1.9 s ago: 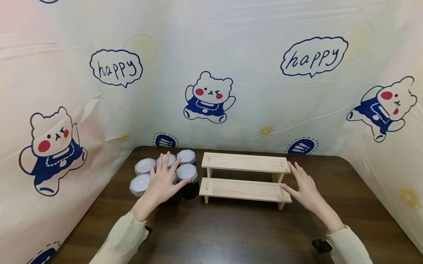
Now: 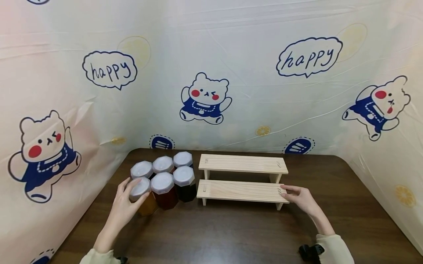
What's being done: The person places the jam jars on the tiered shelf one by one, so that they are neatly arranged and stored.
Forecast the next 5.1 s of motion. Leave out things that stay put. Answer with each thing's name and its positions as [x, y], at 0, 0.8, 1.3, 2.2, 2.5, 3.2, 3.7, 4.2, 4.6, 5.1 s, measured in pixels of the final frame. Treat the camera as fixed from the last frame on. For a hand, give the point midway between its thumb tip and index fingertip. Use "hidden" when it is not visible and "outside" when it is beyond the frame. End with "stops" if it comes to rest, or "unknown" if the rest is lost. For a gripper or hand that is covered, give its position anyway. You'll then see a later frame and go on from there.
yellow jam jar with white lid: [143, 196] [143, 197] [138, 192] [134, 179] [137, 175] [176, 164] [201, 162] [224, 162] [239, 161] [255, 158]
left hand: [138, 188] [138, 189] [131, 181] [129, 167] [132, 163] [171, 154] [198, 152] [221, 152] [239, 152] [255, 149]

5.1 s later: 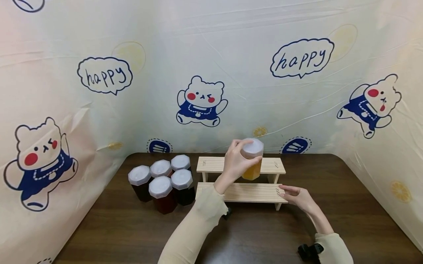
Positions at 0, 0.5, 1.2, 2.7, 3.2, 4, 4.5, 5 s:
yellow jam jar with white lid: [251, 159] [263, 156] [266, 152] stops
left hand: [252, 150] [264, 148] [266, 145] [234, 165] [215, 172] [184, 178] [171, 182] [161, 186]

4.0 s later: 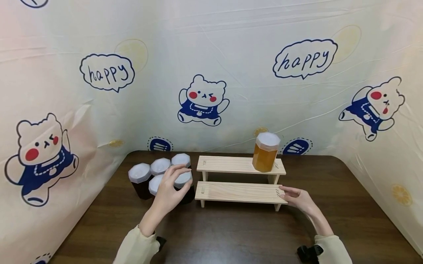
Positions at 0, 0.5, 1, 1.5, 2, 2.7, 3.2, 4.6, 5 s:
red jam jar with white lid: [162, 193] [162, 193] [162, 193] [164, 194] [163, 193] [164, 193] [163, 194] [167, 192] [173, 189]
left hand: [184, 177] [171, 181] [161, 184] [158, 187] [157, 187] [158, 186] [158, 186] [159, 183] [167, 179]

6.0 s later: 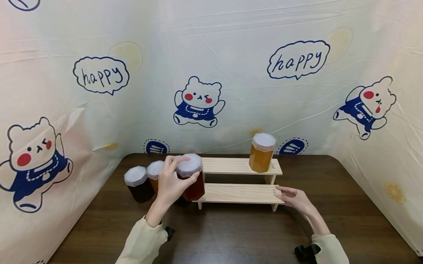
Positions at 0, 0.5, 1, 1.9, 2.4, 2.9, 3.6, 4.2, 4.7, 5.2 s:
red jam jar with white lid: [191, 177] [203, 169] [216, 162] [232, 153] stops
left hand: [187, 167] [200, 159] [213, 151] [230, 143] [233, 142] [234, 143] [230, 144] [222, 150] [213, 156] [199, 161]

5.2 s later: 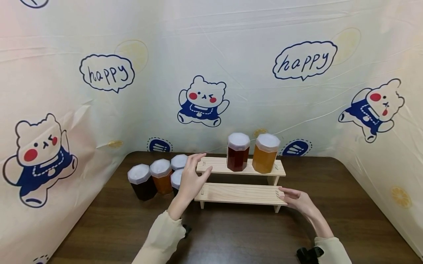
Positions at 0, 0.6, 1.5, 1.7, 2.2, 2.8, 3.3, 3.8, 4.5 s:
left hand: [202, 161] [185, 168] [178, 179] [179, 179] [179, 180] [179, 180] [179, 180] [177, 178] [178, 170]

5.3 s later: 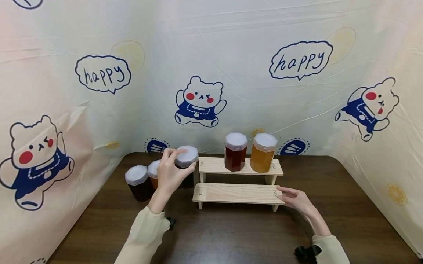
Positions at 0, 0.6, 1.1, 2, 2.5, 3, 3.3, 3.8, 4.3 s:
black jam jar with white lid: [187, 168] [197, 161] [205, 157] [213, 154] stops
left hand: [184, 158] [194, 151] [202, 148] [211, 144] [212, 142] [212, 142] [211, 143] [203, 148] [190, 156]

